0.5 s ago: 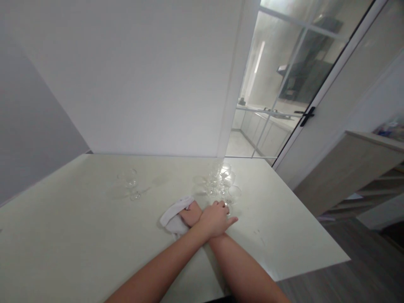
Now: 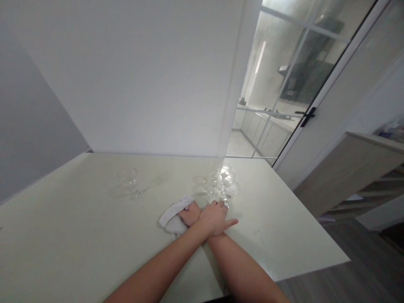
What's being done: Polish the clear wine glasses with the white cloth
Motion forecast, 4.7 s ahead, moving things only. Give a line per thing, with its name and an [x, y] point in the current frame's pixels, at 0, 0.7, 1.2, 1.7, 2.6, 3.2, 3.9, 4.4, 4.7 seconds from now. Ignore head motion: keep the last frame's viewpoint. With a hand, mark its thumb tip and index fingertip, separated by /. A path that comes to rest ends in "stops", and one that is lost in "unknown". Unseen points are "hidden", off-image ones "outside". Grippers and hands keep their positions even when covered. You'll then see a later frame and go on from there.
white cloth: [174, 218] [181, 221] [179, 217] [179, 217] [184, 218] stops
clear wine glass: [131, 183] [131, 183] [130, 182] [173, 196] [176, 200] stops
left hand: [238, 221]/[228, 212] [138, 186]/[107, 181] [143, 182]/[120, 182] [166, 201]/[166, 185] [163, 194]/[167, 201] [163, 200]/[166, 199] [161, 193]/[166, 198] stops
right hand: [176, 211]/[173, 206] [182, 200]/[179, 201] [181, 202]/[180, 197] [181, 202]/[179, 196] [185, 198]/[185, 194] [185, 197]/[186, 195] [182, 201]/[183, 197] [179, 205]/[182, 198] [179, 206]/[182, 198]

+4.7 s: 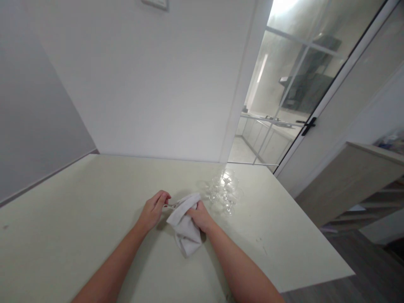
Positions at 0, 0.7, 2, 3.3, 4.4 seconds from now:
white cloth: [185, 224] [183, 220] [183, 228] [184, 235] hidden
clear wine glass: [178, 204] [178, 204] [181, 212] [180, 214] [183, 206]
right hand: [182, 210]/[185, 202] [179, 216]/[185, 198] [182, 213]/[179, 212] [184, 213]/[182, 211] unknown

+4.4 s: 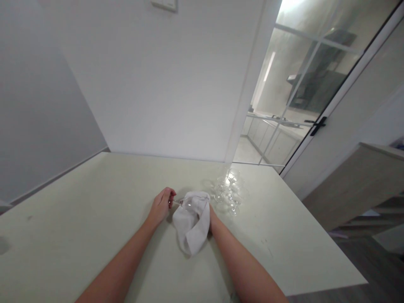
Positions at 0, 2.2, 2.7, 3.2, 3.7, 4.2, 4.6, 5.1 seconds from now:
white cloth: hidden hidden [198, 221] [192, 231] stops
clear wine glass: [188, 204] [192, 200] [197, 203] [185, 203] [184, 203] [182, 199] stops
left hand: [171, 189]/[175, 197] [177, 192]/[175, 200] [188, 205]/[186, 214] [184, 204]/[186, 197] [183, 204]/[187, 196] [181, 200]/[183, 190] stops

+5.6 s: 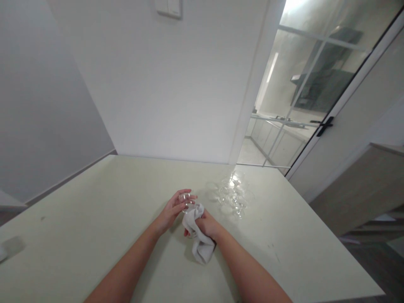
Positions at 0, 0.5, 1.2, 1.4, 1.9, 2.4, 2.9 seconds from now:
left hand: [187, 205]/[190, 192] [179, 196]/[186, 191] [184, 198]/[181, 184] stops
right hand: [185, 223]/[186, 225] [193, 214]/[192, 216] [194, 206]/[185, 209] [192, 207]/[185, 210] [192, 207]/[184, 211] [190, 209]/[186, 211] [190, 210]/[186, 211]

